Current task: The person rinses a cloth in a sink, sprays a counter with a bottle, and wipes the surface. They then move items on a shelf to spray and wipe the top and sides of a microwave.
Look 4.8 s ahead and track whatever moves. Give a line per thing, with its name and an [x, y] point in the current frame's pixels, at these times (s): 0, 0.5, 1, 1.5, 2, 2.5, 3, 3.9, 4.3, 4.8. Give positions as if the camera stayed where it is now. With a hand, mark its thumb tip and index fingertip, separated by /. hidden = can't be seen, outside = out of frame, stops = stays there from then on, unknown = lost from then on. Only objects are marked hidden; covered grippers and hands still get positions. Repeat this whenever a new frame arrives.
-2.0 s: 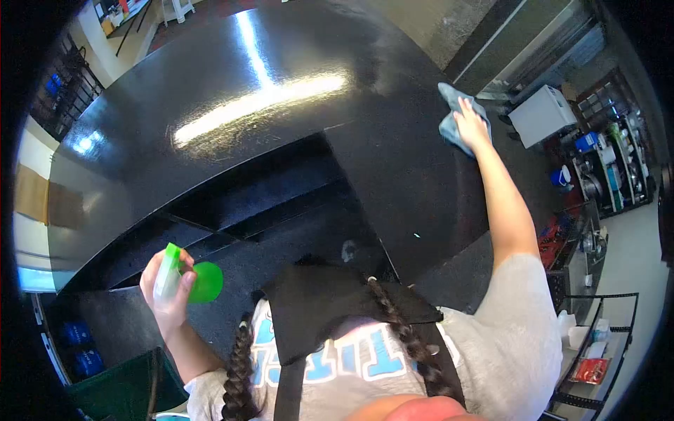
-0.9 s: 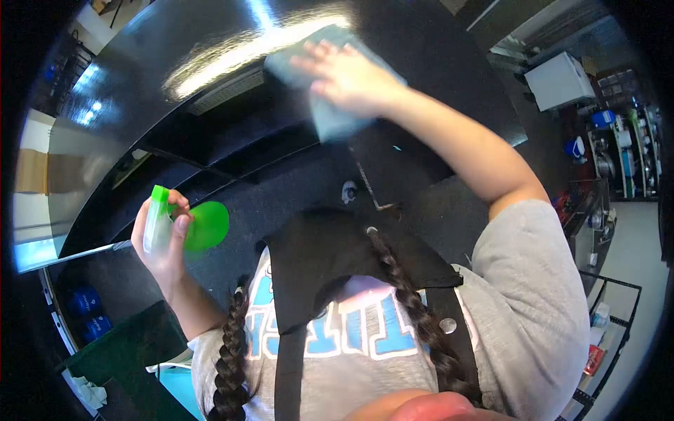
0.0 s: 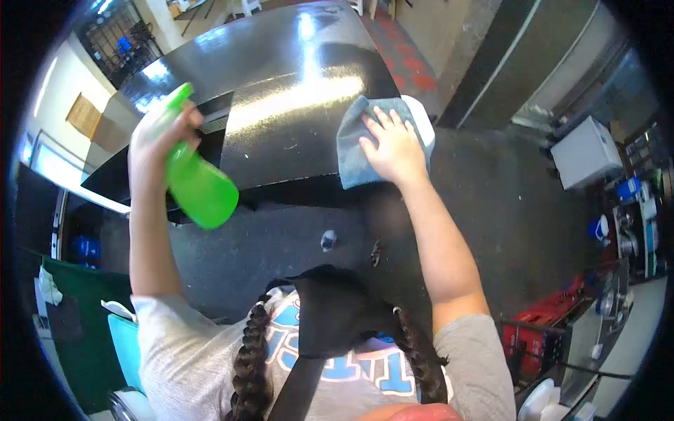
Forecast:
green spray bottle: [192, 177] [272, 45] [320, 15] [380, 28] [452, 163] [404, 289] [454, 207] [509, 172] [501, 142] [516, 149]
blue-grey cloth: [377, 142] [385, 141] [401, 125] [428, 116] [423, 134] [425, 128] [391, 44] [350, 2] outside outside
left hand: [184, 114]/[185, 93] [317, 0]/[304, 2] outside outside [465, 113]/[426, 110] [387, 300]/[356, 294] [469, 221]/[436, 225] [546, 176]/[529, 186] [531, 139]/[513, 151] [547, 146]/[540, 169]
right hand: [365, 137]/[368, 113] [375, 137]/[379, 110] [391, 128]/[393, 99] [435, 153]/[415, 116] [440, 162]/[409, 140] [432, 164]/[404, 143] [391, 51]/[372, 41] [345, 1]/outside outside outside

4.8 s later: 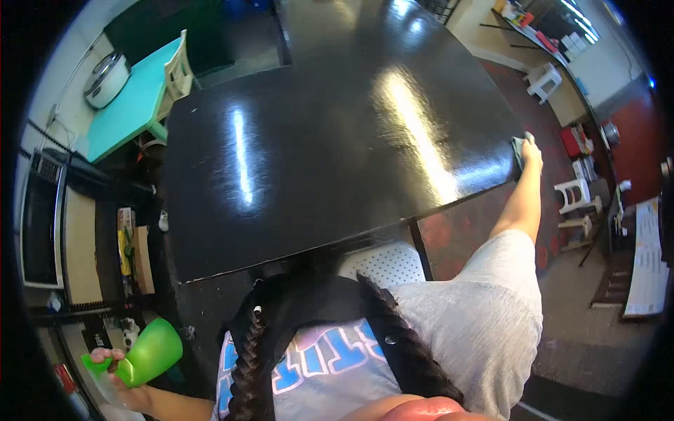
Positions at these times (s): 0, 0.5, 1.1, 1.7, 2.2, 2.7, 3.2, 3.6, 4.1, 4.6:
green spray bottle: [142, 358] [107, 283] [95, 226] [108, 249] [116, 299] [121, 343] [91, 354] [76, 348] [84, 346] [63, 330]
blue-grey cloth: [520, 153] [315, 127] [345, 114] [238, 242] [500, 141] [501, 134] [421, 167] [232, 219] [120, 243] [93, 237]
left hand: [111, 373]/[100, 350] [84, 278]/[81, 259] [69, 224]/[73, 200] [71, 252]/[78, 223] [80, 300]/[78, 269] [97, 356]/[74, 328] [74, 361]/[66, 347] [64, 349]/[58, 339] [71, 341]/[65, 336] unknown
right hand: [525, 136]/[531, 133] [301, 131]/[299, 103] [317, 106]/[328, 84] [227, 254]/[210, 222] [497, 134]/[495, 125] [495, 123]/[507, 135] [403, 161]/[433, 166] [217, 211]/[235, 200] [113, 242]/[121, 232] [89, 220]/[86, 226]

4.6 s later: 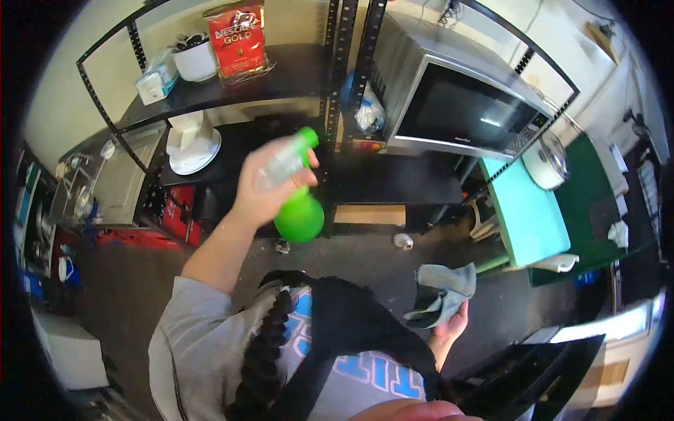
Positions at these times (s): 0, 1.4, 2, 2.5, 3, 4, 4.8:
green spray bottle: [295, 198] [321, 56] stops
blue-grey cloth: [442, 294] [475, 224] [455, 213] [410, 205] [358, 202] [347, 214] [358, 214]
blue and clear plastic bag: [366, 111] [366, 92] [382, 110] [345, 177] [118, 70] [154, 64] [134, 91]
left hand: [309, 174]/[308, 147] [384, 117]/[390, 106] [377, 131]/[388, 116] [318, 124]/[314, 112] [94, 61]/[93, 59] [133, 83]/[129, 81] [133, 80]/[120, 80]
right hand: [468, 297]/[461, 282] [490, 220]/[480, 212] [462, 205]/[449, 198] [421, 200]/[407, 195] [369, 191]/[355, 186] [361, 203]/[349, 197] [376, 205]/[366, 199]

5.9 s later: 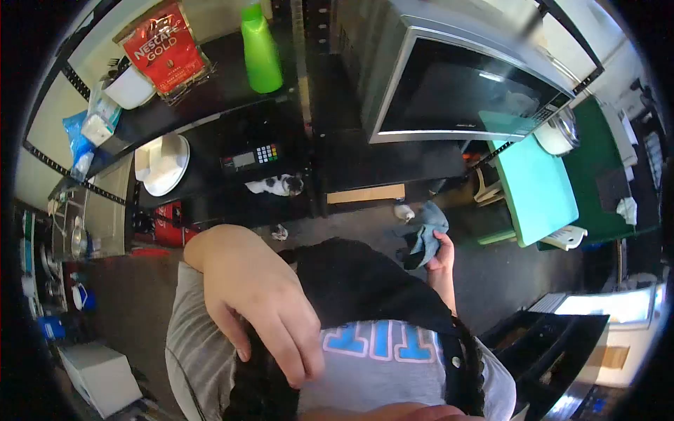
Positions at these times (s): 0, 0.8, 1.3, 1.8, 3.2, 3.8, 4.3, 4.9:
green spray bottle: [260, 49] [260, 49] [260, 49] [260, 49] outside outside outside [591, 19]
blue-grey cloth: [423, 236] [456, 218] [452, 216] [426, 217] [528, 187] [529, 199] [535, 214] [589, 175]
small black item: hidden hidden [334, 98] [161, 123] hidden hidden hidden hidden
left hand: [256, 362]/[304, 379] [385, 169]/[402, 151] [348, 120]/[345, 113] [155, 133]/[144, 123] unknown
right hand: [435, 229]/[428, 219] [470, 210]/[459, 204] [464, 209]/[452, 205] [438, 212]/[428, 201] [549, 188]/[540, 174] [550, 200]/[543, 187] [556, 214]/[551, 201] [608, 179]/[605, 165]

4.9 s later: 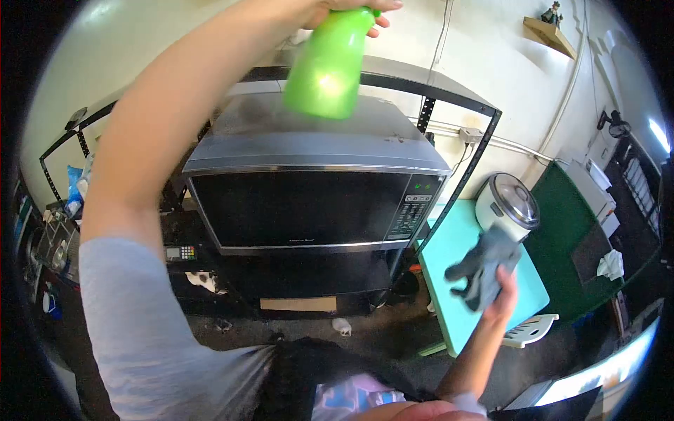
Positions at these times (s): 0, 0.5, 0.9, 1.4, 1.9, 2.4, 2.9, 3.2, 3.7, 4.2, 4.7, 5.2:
green spray bottle: [330, 58] [158, 117] [130, 219] [148, 218] [135, 267] [134, 269] [128, 282] [130, 269] [129, 280] [133, 210] [199, 199] [180, 245]
blue-grey cloth: [483, 266] [425, 86] [462, 95] [346, 65] [438, 79] [263, 71] [260, 60] [205, 79] [208, 63] [192, 85] [458, 95] [437, 79]
left hand: [396, 7]/[387, 5] [173, 57]/[182, 51] [113, 187]/[119, 170] [131, 191]/[133, 180] [123, 241]/[118, 232] [121, 247]/[123, 242] [120, 259]/[120, 252] [123, 251]/[123, 243] [122, 262]/[120, 251] [122, 184]/[133, 173] [184, 154]/[190, 141] [165, 188]/[154, 184]
right hand: [501, 265]/[502, 245] [431, 47]/[438, 37] [448, 80]/[449, 79] [332, 52]/[335, 49] [415, 64]/[421, 74] [246, 59]/[253, 60] [243, 61]/[247, 58] [191, 66]/[201, 68] [194, 69]/[197, 66] [187, 79]/[166, 78] [450, 80]/[444, 78] [419, 73]/[417, 70]

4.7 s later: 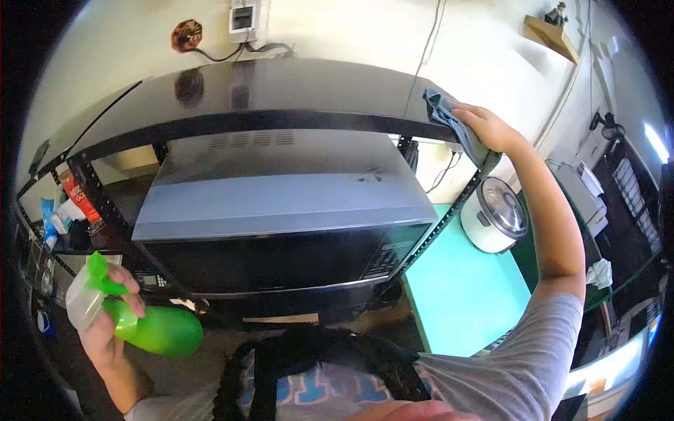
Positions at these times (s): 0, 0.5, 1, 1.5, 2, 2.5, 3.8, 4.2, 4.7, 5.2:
green spray bottle: [142, 323] [139, 371] [180, 364] [191, 362] [127, 379] [109, 378] [118, 398] [127, 400] [190, 401] [205, 397]
blue-grey cloth: [459, 126] [430, 90] [286, 89] [488, 154] [452, 150] [99, 176] [74, 196] [139, 181] [478, 157] [518, 177]
left hand: [104, 313]/[111, 258] [107, 373]/[95, 319] [157, 364]/[140, 322] [165, 350]/[157, 305] [114, 370]/[114, 341] [94, 365]/[91, 343] [112, 397]/[109, 372] [115, 400]/[113, 373] [179, 404]/[179, 369] [196, 392]/[189, 361]
right hand: [452, 108]/[443, 100] [408, 82]/[405, 77] [249, 86]/[248, 83] [497, 127]/[482, 132] [439, 129]/[452, 116] [90, 187]/[73, 168] [58, 198]/[50, 183] [115, 168]/[100, 146] [472, 125]/[471, 121] [549, 166]/[539, 151]

